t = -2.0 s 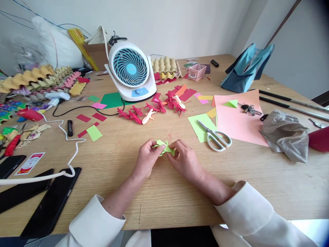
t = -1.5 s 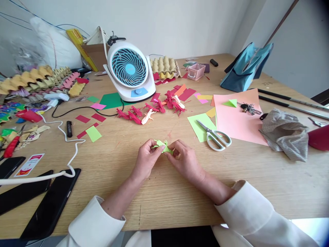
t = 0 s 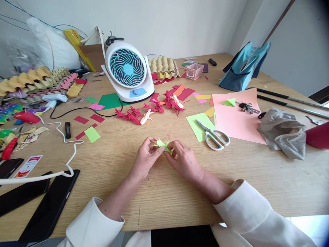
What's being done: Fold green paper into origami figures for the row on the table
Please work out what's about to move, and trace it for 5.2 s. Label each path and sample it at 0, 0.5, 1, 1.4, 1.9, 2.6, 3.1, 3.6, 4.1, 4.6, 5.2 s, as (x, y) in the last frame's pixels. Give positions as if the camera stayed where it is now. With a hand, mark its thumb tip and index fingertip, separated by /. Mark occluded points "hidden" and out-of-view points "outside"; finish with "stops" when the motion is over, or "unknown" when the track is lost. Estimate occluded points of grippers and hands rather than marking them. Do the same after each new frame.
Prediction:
left hand: (166, 147)/(161, 141) (159, 150)/(163, 141) (160, 153)/(165, 151) (162, 153)/(165, 151) (163, 155)/(164, 151) (164, 154)/(165, 151) (162, 153)/(163, 151) (159, 150)/(160, 147) (161, 151)/(164, 149) (159, 148)/(168, 144) (146, 146)/(158, 137)
right hand: (167, 152)/(168, 152) (166, 152)/(168, 151) (167, 153)/(167, 152) (167, 155)/(166, 151) (167, 155)/(166, 152) (168, 154)/(167, 153) (167, 153)/(165, 151) (166, 157)/(163, 144) (168, 161)/(164, 150) (169, 160)/(166, 148) (162, 155)/(163, 148)

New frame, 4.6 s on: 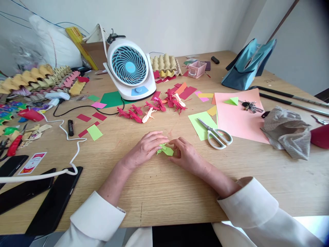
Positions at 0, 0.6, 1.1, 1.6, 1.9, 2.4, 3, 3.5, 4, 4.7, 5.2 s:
light green origami insect: (166, 150) (163, 147) (161, 146) (166, 135) (168, 114) (168, 112) (168, 112) (167, 113) (166, 113) (166, 114) (169, 114)
left hand: (161, 146)/(170, 142) (148, 144)/(160, 136) (149, 147)/(160, 138) (144, 141)/(151, 129) (144, 142)/(151, 131) (145, 143)/(152, 132) (145, 140)/(151, 135) (161, 109)/(170, 105) (162, 112)/(165, 112) (161, 112)/(165, 113) (165, 111)/(167, 111)
right hand: (171, 158)/(168, 146) (164, 153)/(165, 146) (165, 151)/(167, 147) (167, 137)/(168, 135) (169, 117)/(171, 116) (171, 123)/(174, 119) (172, 129)/(171, 127) (167, 115)/(168, 112) (168, 114)/(167, 113) (165, 116)/(165, 112) (172, 120)/(171, 113)

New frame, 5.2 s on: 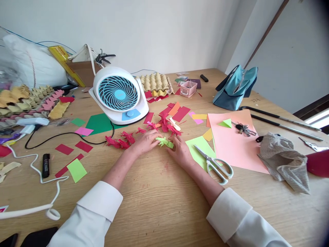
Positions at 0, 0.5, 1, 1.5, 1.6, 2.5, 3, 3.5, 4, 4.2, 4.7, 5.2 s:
light green origami insect: (165, 142) (161, 146) (160, 149) (160, 149) (161, 149) (159, 146) (160, 149) stops
left hand: (161, 140)/(163, 139) (160, 146)/(162, 144) (162, 150)/(162, 147) (159, 150)/(161, 149) (159, 150)/(161, 149) (157, 147)/(159, 145) (158, 150)/(160, 146) (158, 151)/(161, 149) (160, 153)/(162, 150) (161, 152)/(162, 150) (158, 151)/(160, 149) (157, 151)/(159, 149)
right hand: (169, 148)/(167, 141) (168, 149)/(162, 143) (168, 149)/(159, 144) (164, 151)/(162, 147) (163, 152)/(162, 147) (167, 146)/(166, 145) (167, 146)/(166, 145) (164, 152)/(165, 148) (164, 149)/(165, 150) (164, 149)/(165, 150) (167, 146)/(166, 145) (167, 147)/(168, 147)

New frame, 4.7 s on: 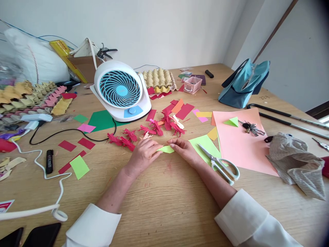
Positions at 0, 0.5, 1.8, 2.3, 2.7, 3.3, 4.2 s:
light green origami insect: (166, 149) (165, 149) (163, 150) (160, 152) (160, 151) (161, 152) (158, 149)
left hand: (161, 150)/(163, 148) (160, 149)/(162, 148) (161, 151)/(162, 149) (158, 156)/(162, 143) (154, 152)/(158, 149) (157, 151)/(161, 150) (141, 163)/(147, 159)
right hand: (170, 144)/(169, 144) (170, 146)/(171, 146) (166, 153)/(165, 145) (161, 159)/(161, 148) (163, 155)/(162, 150) (164, 155)/(160, 152) (160, 152)/(161, 150)

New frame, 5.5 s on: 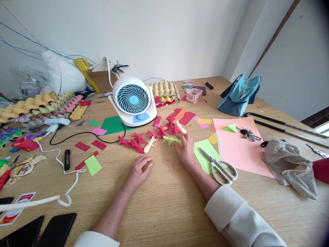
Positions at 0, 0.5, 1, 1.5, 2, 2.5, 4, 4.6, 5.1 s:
white-handled scissors: (218, 165) (218, 165) (218, 165) (218, 165) (218, 165) (215, 164) (246, 159) stops
light green paper sheet: (206, 156) (206, 156) (206, 156) (206, 156) (206, 156) (206, 156) (191, 168) (174, 173) (173, 176)
left hand: (150, 164)/(154, 159) (150, 163)/(154, 161) (153, 167)/(158, 166) (150, 163)/(154, 162) (150, 164)/(154, 163) (151, 164)/(154, 163) (167, 180)/(173, 174) (165, 176)/(171, 175) (158, 178)/(164, 178)

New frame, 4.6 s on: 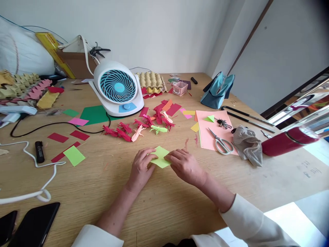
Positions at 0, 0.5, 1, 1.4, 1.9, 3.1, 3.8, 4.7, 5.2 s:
light green paper sheet: (161, 157) (160, 160) (160, 160) (164, 162) (162, 158) (162, 158) (162, 163) (158, 176) (156, 174)
left hand: (153, 160)/(159, 158) (146, 163)/(152, 162) (148, 167)/(152, 164) (154, 170)/(161, 165) (160, 168)/(160, 169) (161, 166)/(159, 167) (157, 163)/(156, 161) (153, 165)/(159, 167) (150, 163)/(158, 164)
right hand: (171, 161)/(165, 161) (177, 159)/(169, 156) (171, 164)/(166, 160) (171, 166)/(167, 162) (171, 165)/(169, 164) (174, 159)/(174, 167) (171, 164)/(170, 167) (167, 180)/(164, 178) (167, 184)/(167, 183)

